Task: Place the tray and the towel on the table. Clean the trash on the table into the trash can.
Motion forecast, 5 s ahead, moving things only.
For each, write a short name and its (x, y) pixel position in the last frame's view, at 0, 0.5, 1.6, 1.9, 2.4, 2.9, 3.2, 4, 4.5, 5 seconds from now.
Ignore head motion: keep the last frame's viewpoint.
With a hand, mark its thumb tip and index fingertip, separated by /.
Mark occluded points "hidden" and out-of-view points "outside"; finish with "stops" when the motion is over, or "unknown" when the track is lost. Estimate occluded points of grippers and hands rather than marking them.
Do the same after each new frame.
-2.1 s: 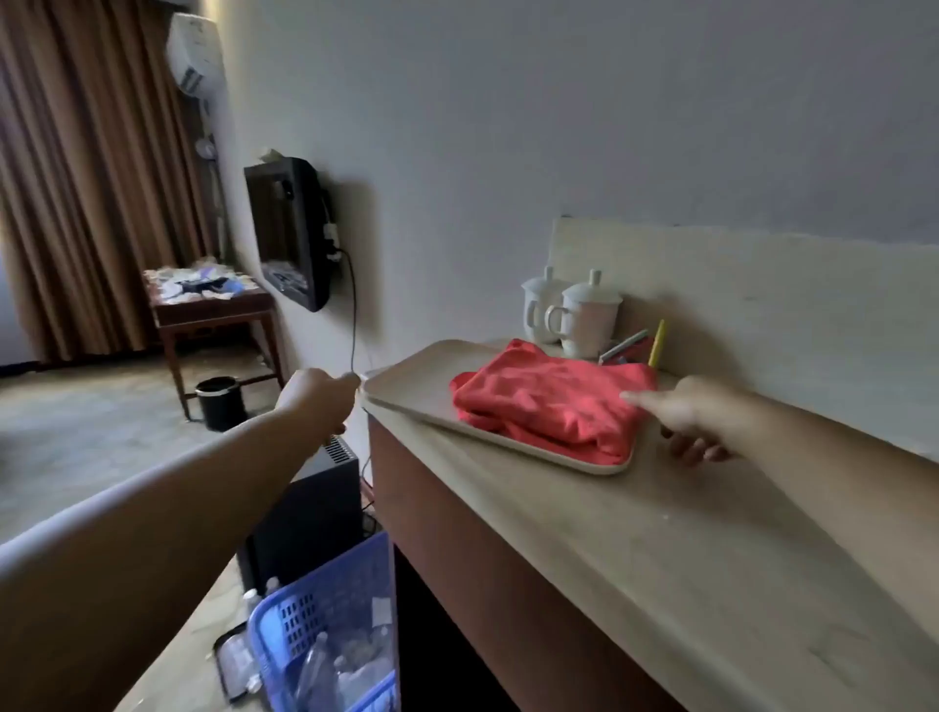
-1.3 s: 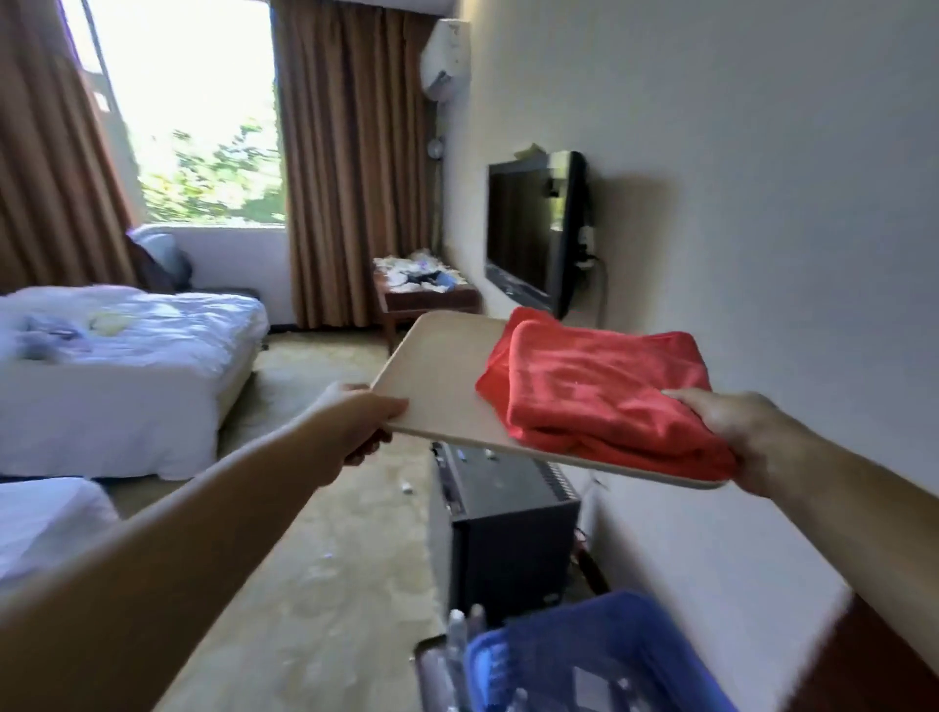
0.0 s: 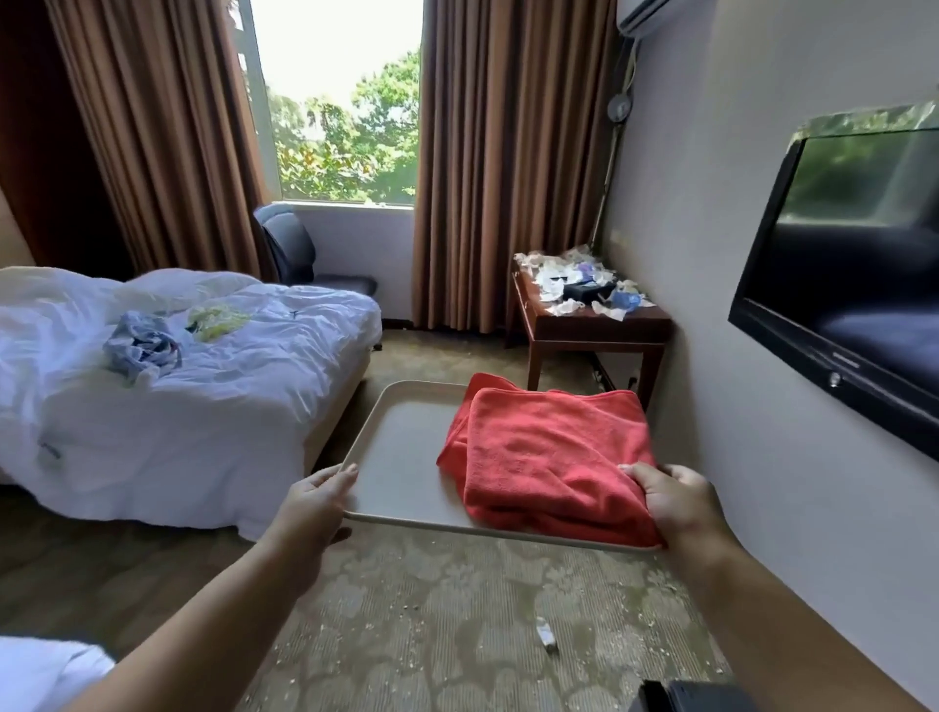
beige plastic tray: (496, 465) (497, 352) (538, 334) (535, 337) (548, 342) stops
folded red towel: (555, 458) (525, 344) (554, 325) (547, 328) (559, 332) stops
flat white tissue: hidden (609, 312) (609, 312) (609, 312) (609, 312) (609, 312) (614, 314) (590, 307) (566, 314) (596, 298)
torn white tissue: hidden hidden (552, 302) (552, 302) (552, 302) (552, 302) (552, 302) (556, 289) (553, 295) (573, 273)
crumpled white tissue: hidden (570, 314) (570, 314) (570, 314) (570, 314) (570, 314) (570, 314) (570, 314) (566, 308) (605, 293)
left hand: (358, 460)/(367, 460) (419, 330)/(428, 332) (495, 304)/(498, 310) (495, 301)/(496, 306) (513, 302)/(513, 307) (543, 284)/(534, 278) (563, 290)/(555, 277) (554, 280)/(557, 279) (555, 287)/(557, 285) (574, 266)/(575, 264)
right hand: (612, 457)/(619, 464) (553, 346)/(556, 353) (566, 320)/(571, 320) (556, 324)/(561, 326) (566, 323)/(573, 329) (597, 301)/(613, 301) (579, 297)/(605, 298) (587, 292)/(587, 293) (569, 298)/(567, 298) (597, 283)/(594, 276)

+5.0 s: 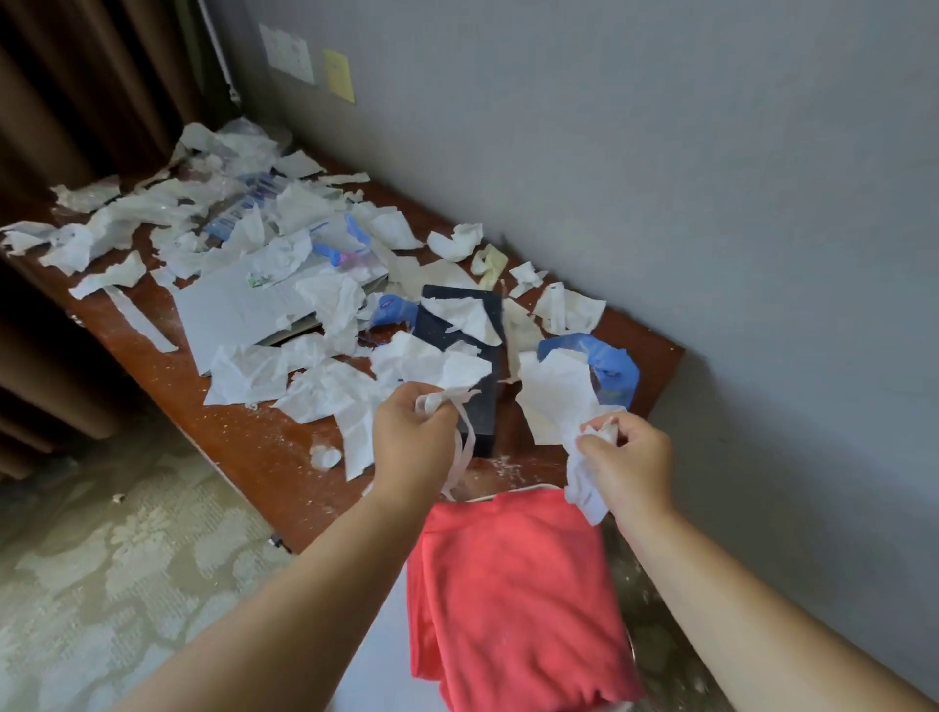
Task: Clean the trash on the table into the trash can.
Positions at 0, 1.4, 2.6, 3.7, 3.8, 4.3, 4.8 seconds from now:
flat white tissue: (588, 473) (609, 670) hidden hidden hidden hidden hidden
torn white tissue: (448, 418) (570, 657) hidden hidden hidden hidden hidden
crumpled white tissue: (555, 393) (584, 676) hidden hidden hidden hidden hidden
blue plastic wrapper with paper scraps: (599, 367) (599, 367) (599, 367) (532, 369) (538, 375) (569, 372) (704, 502)
bunch of white tissue scraps: (461, 326) (461, 326) (461, 326) (465, 316) (466, 313) (498, 318) (639, 477)
left hand: (449, 409)/(465, 410) (577, 647)/(581, 657) (583, 463)/(556, 418) (464, 316)/(457, 320) (462, 313)/(458, 317) (495, 317)/(495, 320) (654, 487)/(653, 490)
right hand: (595, 442)/(597, 444) (620, 658)/(619, 636) (700, 475)/(699, 431) (520, 331)/(503, 321) (518, 331)/(502, 328) (557, 317)/(546, 311) (723, 440)/(721, 437)

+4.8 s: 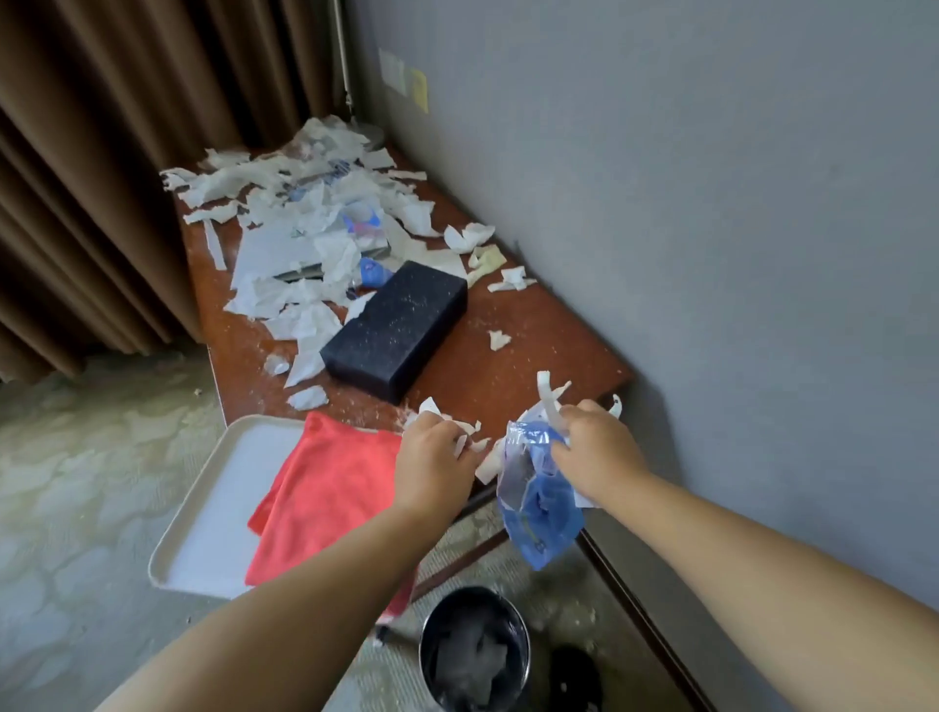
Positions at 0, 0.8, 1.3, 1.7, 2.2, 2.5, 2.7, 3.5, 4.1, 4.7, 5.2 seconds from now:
blue plastic wrapper with paper scraps: (536, 492) (540, 673) (509, 661) (502, 648) (473, 651) (478, 642) (479, 639) hidden hidden hidden hidden
bunch of white tissue scraps: (448, 429) (502, 659) (458, 650) (469, 623) (462, 634) (462, 630) (465, 628) hidden hidden hidden hidden
left hand: (466, 447)/(468, 450) (502, 647)/(502, 635) (460, 654)/(460, 639) (477, 634)/(478, 633) (452, 606)/(466, 616) (451, 610)/(462, 610) (450, 605)/(469, 621) (499, 445)/(475, 401) (48, 517)/(23, 456) outside/(7, 374) (156, 318)/(177, 276)
right hand: (561, 436)/(568, 436) (549, 627)/(554, 623) (528, 623)/(532, 613) (514, 614)/(520, 609) (469, 647)/(472, 613) (454, 657)/(483, 602) (454, 661)/(481, 602) (540, 454)/(556, 406) (251, 422)/(269, 365) (137, 350)/(157, 313) (204, 309)/(223, 290)

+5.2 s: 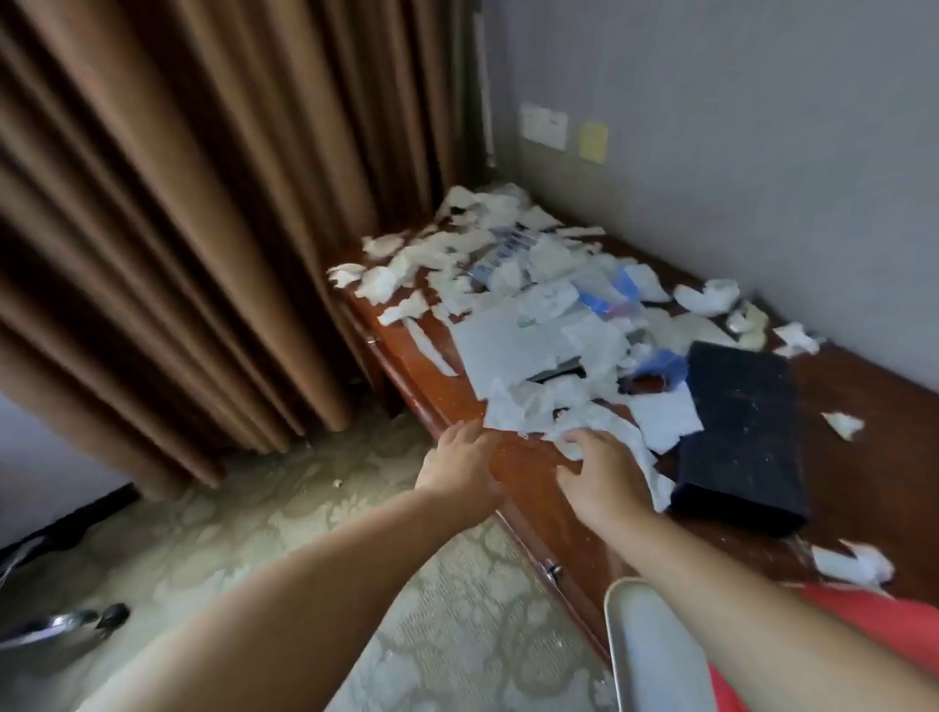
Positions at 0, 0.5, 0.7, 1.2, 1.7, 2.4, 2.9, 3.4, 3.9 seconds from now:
small twisted tissue scrap: (854, 564) (854, 564) (854, 564) (838, 558) (705, 537) (580, 477) hidden hidden hidden
wad of torn white tissues: (609, 433) (609, 433) (609, 433) (624, 465) (626, 448) (572, 420) (608, 408) (620, 385) (718, 457)
left hand: (514, 477)/(509, 416) (626, 462)/(643, 426) (606, 454)/(631, 423) (599, 437)/(622, 420) (612, 422)/(626, 411) (542, 405)/(560, 400) (566, 395)/(606, 356) (585, 363)/(603, 353) (653, 392)/(666, 401)
right hand: (567, 459)/(569, 426) (741, 524)/(736, 516) (827, 567)/(833, 566) (844, 552)/(853, 556) (708, 540)/(699, 535) (587, 465)/(588, 459) (613, 431)/(642, 429) (657, 418)/(655, 415) (747, 538)/(736, 529)

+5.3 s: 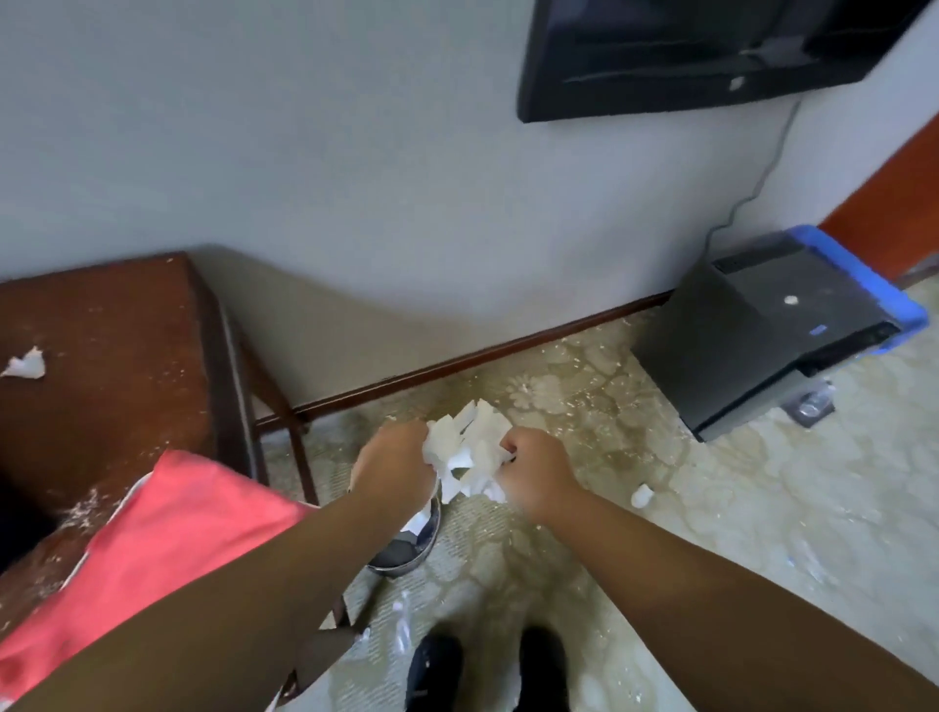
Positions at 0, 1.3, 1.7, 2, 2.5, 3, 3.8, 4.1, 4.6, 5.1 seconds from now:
wad of torn white tissues: (468, 449) (396, 528) (396, 528) (396, 528) (396, 528) (396, 528) hidden hidden hidden hidden
small white paper scrap: hidden (400, 581) (400, 581) (389, 564) (371, 536) hidden hidden hidden hidden hidden
left hand: (416, 451)/(428, 433) (355, 546)/(356, 550) unknown
right hand: (509, 454)/(509, 464) (389, 496)/(394, 502) (384, 497)/(375, 498) (397, 505)/(390, 504) (390, 494)/(385, 496) (393, 416)/(387, 402) outside unknown

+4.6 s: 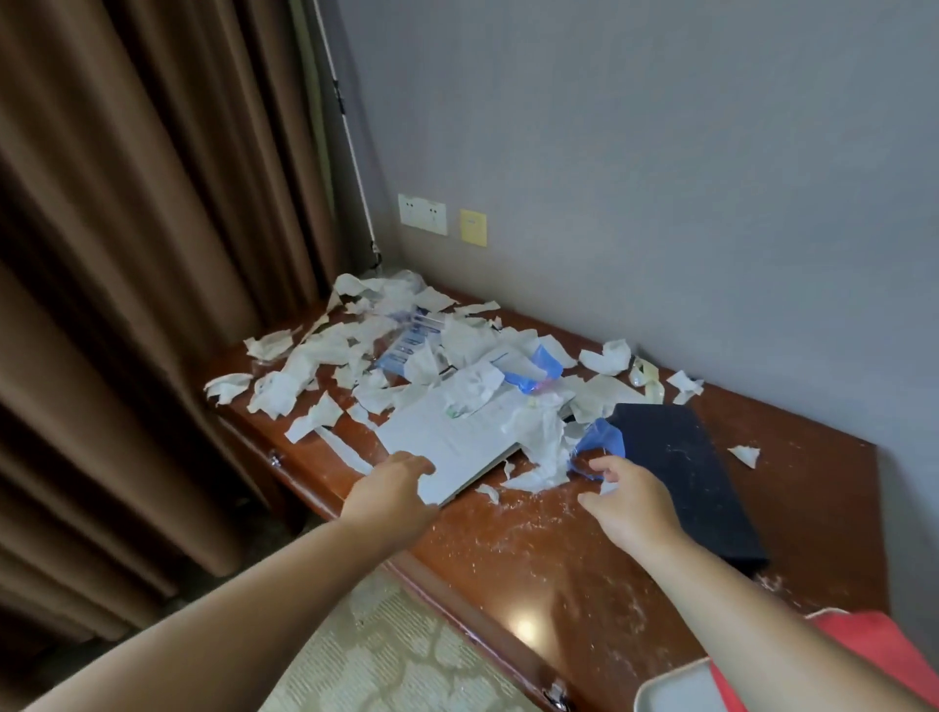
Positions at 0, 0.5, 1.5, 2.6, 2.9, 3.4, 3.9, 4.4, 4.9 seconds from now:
handful of white tissue pieces: (555, 352) (555, 352) (555, 352) (555, 352) (565, 367) (559, 305) (573, 332) (816, 633) hidden
yellow paper strip with tissue scraps: (646, 377) (646, 377) (646, 377) (646, 377) (596, 382) (623, 317) (679, 389) outside hidden
left hand: (441, 490)/(436, 449) (510, 390)/(509, 359) (567, 331)/(568, 323) (558, 387)/(579, 342) (570, 363)/(583, 365) (555, 287)/(572, 288) (588, 312)/(610, 319) (863, 584)/(865, 606) unknown
right hand: (582, 486)/(589, 453) (594, 445)/(606, 426) (747, 433)/(749, 434) (602, 398)/(619, 357) (608, 387)/(605, 385) (624, 317)/(622, 315) (670, 394)/(674, 391) outside unknown

